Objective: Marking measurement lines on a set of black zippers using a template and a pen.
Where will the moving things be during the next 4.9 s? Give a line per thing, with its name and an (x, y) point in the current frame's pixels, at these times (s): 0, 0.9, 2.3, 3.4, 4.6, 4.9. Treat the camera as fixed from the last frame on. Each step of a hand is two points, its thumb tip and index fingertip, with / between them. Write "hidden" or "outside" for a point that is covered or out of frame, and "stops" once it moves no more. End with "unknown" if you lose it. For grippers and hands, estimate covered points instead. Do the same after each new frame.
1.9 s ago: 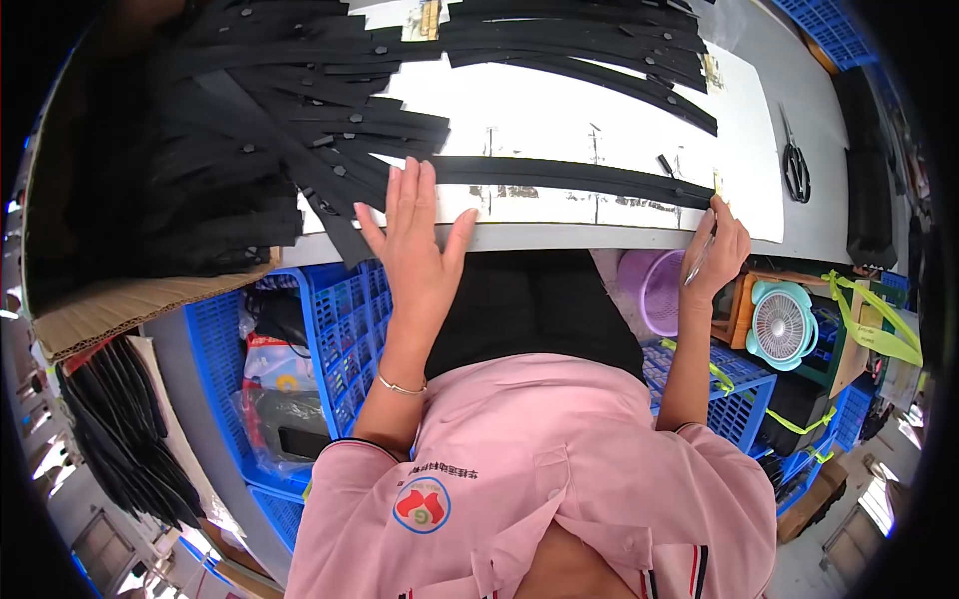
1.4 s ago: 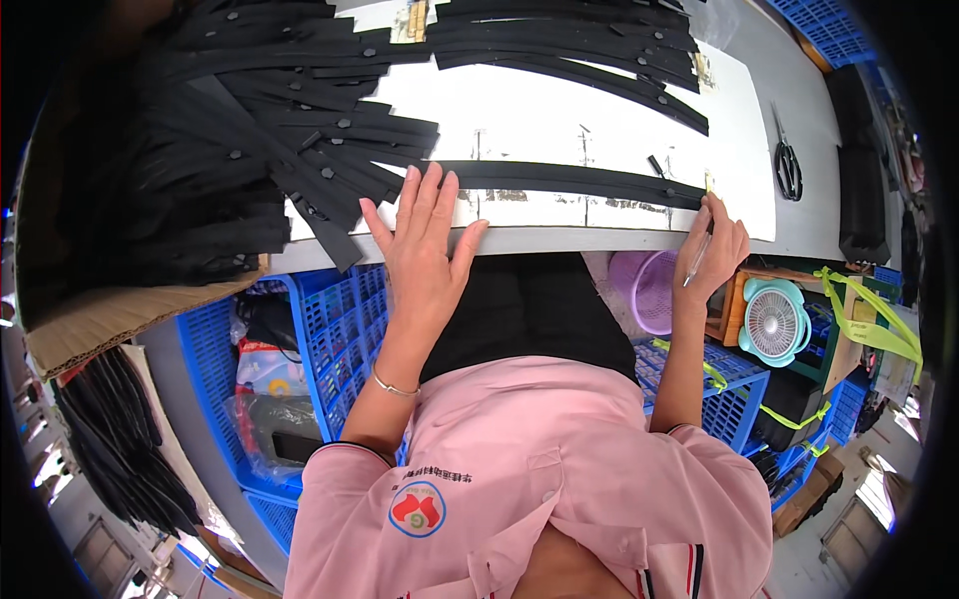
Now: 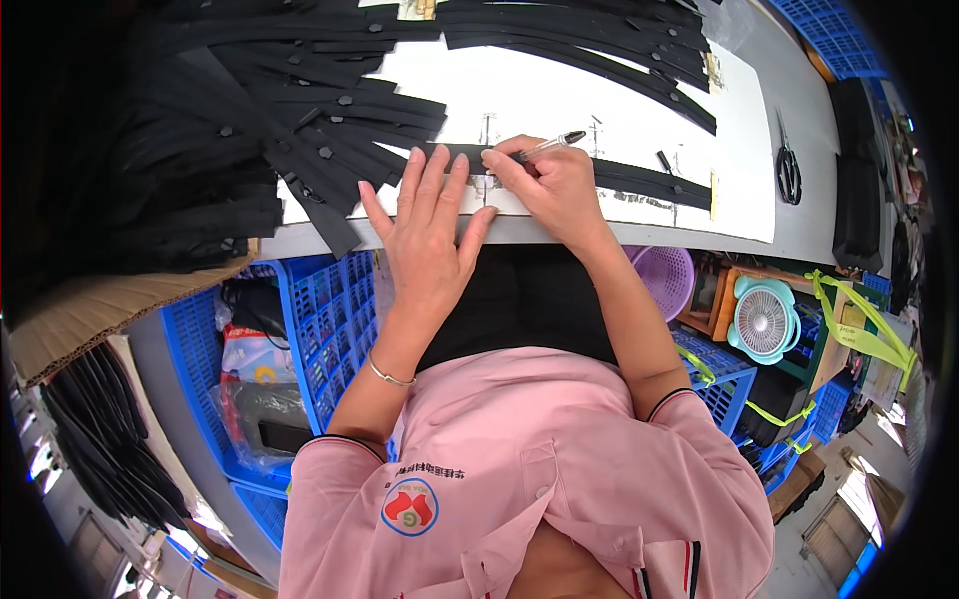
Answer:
clear pen with white tip: (539, 148) (647, 159) (718, 183) (686, 177) (686, 218) (678, 147)
black zipper: (599, 174) (599, 174) (599, 174) (599, 174) (571, 176) (576, 65)
left hand: (487, 211)/(462, 162) (507, 213)/(497, 163) (564, 181)/(574, 166) (650, 194)/(657, 180) (443, 167)/(472, 113) (370, 116)/(371, 95)
right hand: (488, 160)/(510, 182) (606, 144)/(598, 151) (688, 168)/(674, 169) (667, 166)/(662, 173) (655, 186)/(671, 174) (649, 114)/(673, 105)

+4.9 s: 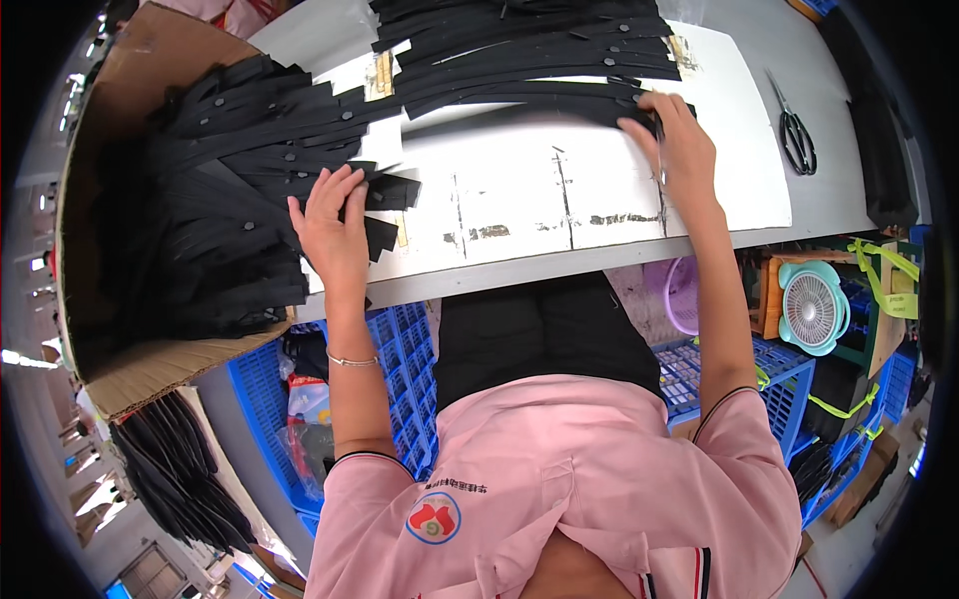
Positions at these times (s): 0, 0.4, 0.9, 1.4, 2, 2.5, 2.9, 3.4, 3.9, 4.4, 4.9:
clear pen with white tip: (661, 150) (653, 218) (706, 239) (712, 239) (598, 181) (512, 177) (512, 183) (527, 187) (613, 164) (603, 169) (596, 178)
black zipper: (292, 183) (431, 191) (559, 192) (557, 200) stops
left hand: (365, 191)/(362, 173) (522, 209)/(522, 190) (563, 246)/(550, 191) (495, 266)/(447, 215) (492, 259)/(451, 210) (495, 259)/(453, 209) (496, 260)/(454, 210) (494, 260)/(452, 209) (490, 261)/(449, 209) (556, 216)/(553, 199) (555, 211)/(553, 200)
right hand: (623, 123)/(644, 107) (618, 170)/(629, 151) (688, 215)/(695, 191) (693, 212)/(698, 186) (534, 183)/(529, 170) (474, 195)/(478, 193) (473, 202)/(478, 201) (486, 213)/(489, 219) (572, 173)/(572, 174) (568, 174)/(571, 173) (568, 192)/(571, 191)

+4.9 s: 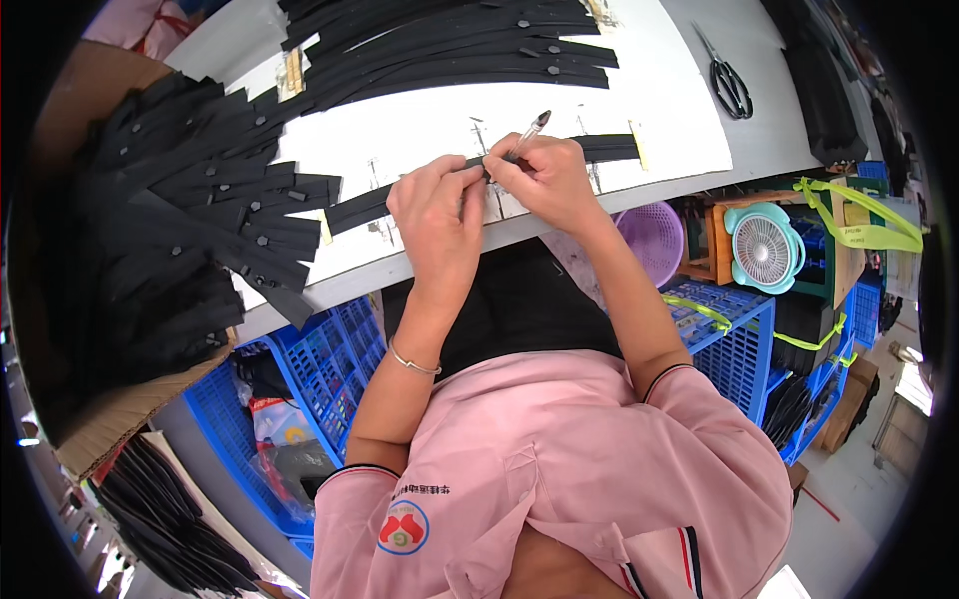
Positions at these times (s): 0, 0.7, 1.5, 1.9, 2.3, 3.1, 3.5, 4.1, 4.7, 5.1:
clear pen with white tip: (518, 145) (628, 122) (605, 132) (671, 141) (670, 133) outside (599, 462) (573, 271) (565, 225) (607, 212)
black zipper: (479, 168) (479, 168) (479, 168) (481, 172) (461, 81) (469, 82) stops
black zipper: hidden hidden hidden hidden hidden hidden hidden (193, 225) (406, 193) (480, 166)
pile of black zippers: (172, 225) (172, 225) (172, 225) (172, 225) (172, 225) (155, 227) (150, 234) (160, 225) stops
left hand: (479, 185)/(476, 174) (535, 167)/(537, 156) (564, 161)/(562, 150) (569, 199)/(563, 156) (545, 103)/(538, 61) (252, 234)/(252, 194) (248, 201)/(244, 192) (248, 205)/(245, 192) (475, 166)/(477, 155) (470, 180)/(469, 161)
right hand: (491, 164)/(494, 162) (589, 124)/(586, 126) (583, 142)/(580, 145) (637, 133)/(628, 135) (632, 115)/(621, 109) (497, 570)/outside (525, 468)/(513, 492) (524, 245)/(513, 221) (539, 210)/(553, 171) (586, 186)/(610, 148)

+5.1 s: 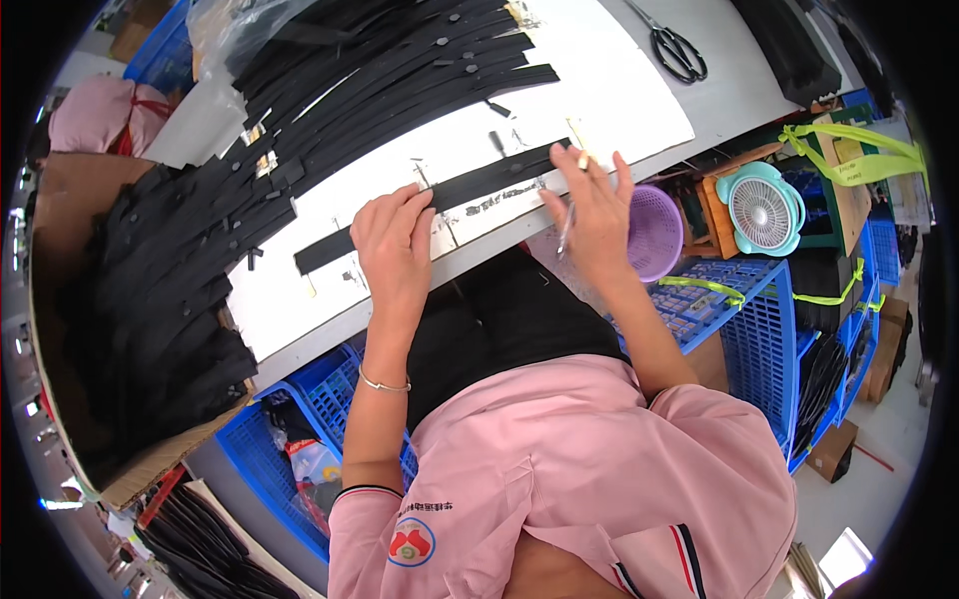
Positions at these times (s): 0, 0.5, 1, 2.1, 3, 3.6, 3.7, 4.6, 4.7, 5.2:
clear pen with white tip: (569, 214) (597, 199) (548, 197) (396, 216) (485, 158) (478, 165) (465, 171) (581, 116) (579, 119) (572, 126)
left hand: (430, 213)/(425, 196) (397, 274)/(357, 244) (397, 283)/(352, 256) (401, 281)/(354, 254) (463, 264)/(412, 216) (468, 252)/(432, 213) (464, 253)/(429, 214) (494, 210)/(476, 176) (524, 193)/(513, 155) (519, 179)/(514, 162)
right hand: (546, 193)/(556, 151) (575, 172)/(570, 144) (491, 172)/(477, 151) (365, 239)/(374, 244) (441, 168)/(446, 177) (441, 182)/(450, 191) (442, 188)/(449, 192) (538, 119)/(530, 133) (540, 119)/(531, 133) (532, 127)/(528, 139)

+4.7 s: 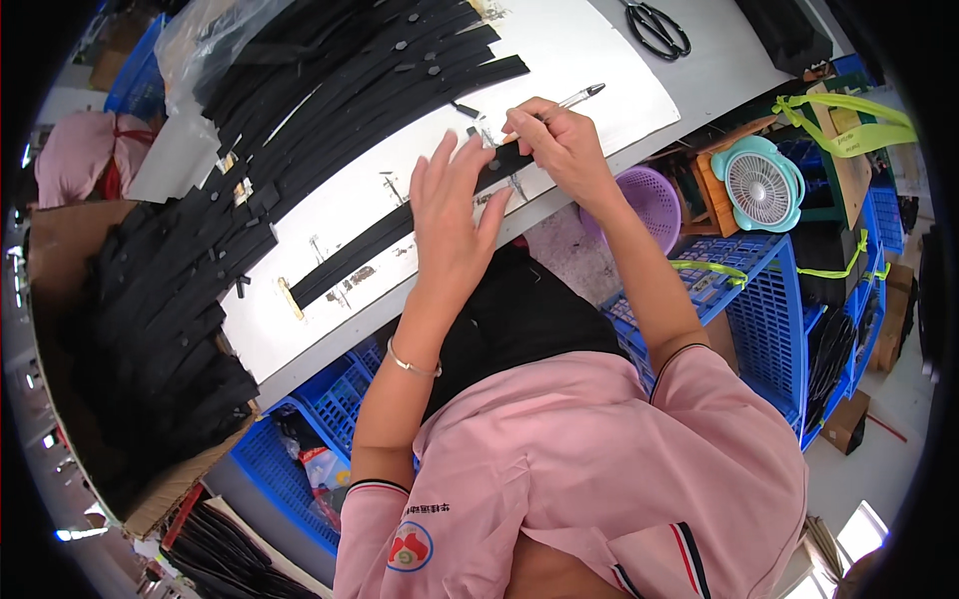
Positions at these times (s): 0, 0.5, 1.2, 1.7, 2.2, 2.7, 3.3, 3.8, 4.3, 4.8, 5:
clear pen with white tip: (553, 112) (547, 119) (546, 130) (559, 129) (525, 150) (520, 127) (579, 195) (585, 188) (359, 208) (359, 215) (357, 229)
black zipper: (406, 220) (406, 220) (406, 220) (406, 220) (401, 214) (390, 154) stops
black zipper: hidden hidden hidden hidden (189, 297) (304, 280) (407, 207) (404, 218) stops
left hand: (502, 195)/(485, 158) (496, 181)/(488, 164) (496, 179)/(487, 164) (495, 182)/(482, 158) (236, 274)/(228, 251) (391, 241)/(384, 213) (425, 268)/(375, 228) (387, 298)/(329, 272) stops
right hand: (510, 117)/(503, 131) (504, 125)/(502, 137) (503, 140)/(509, 148) (516, 140)/(516, 150) (480, 167)/(487, 126) (476, 117)/(484, 95) (552, 179)/(554, 145) (559, 156)/(552, 127) (333, 235)/(332, 233) (334, 240)/(340, 235) (338, 254)/(345, 253)

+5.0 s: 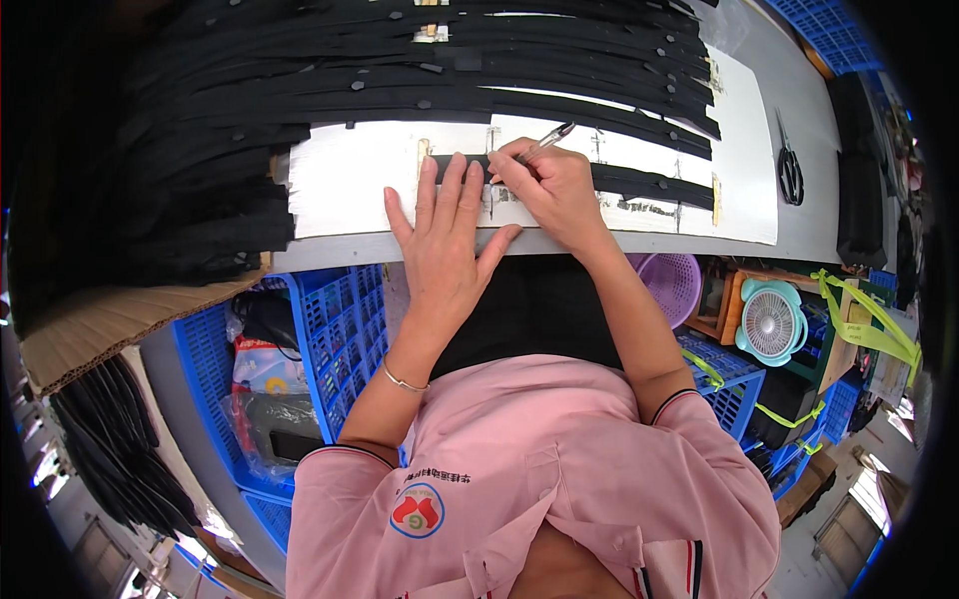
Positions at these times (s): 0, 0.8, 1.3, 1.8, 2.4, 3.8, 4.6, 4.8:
clear pen with white tip: (532, 151) (644, 158) (639, 159) (625, 163) (730, 186) (711, 205) (678, 130) (678, 132)
black zipper: (596, 177) (596, 177) (596, 177) (596, 177) (596, 177) (596, 177) (590, 95) (592, 101)
right hand: (499, 159)/(496, 163) (598, 147)/(589, 151) (607, 151)/(597, 153) (597, 162)/(593, 166) (703, 169)/(686, 168) (685, 176)/(682, 172) (633, 122)/(675, 98) (635, 123)/(676, 102)

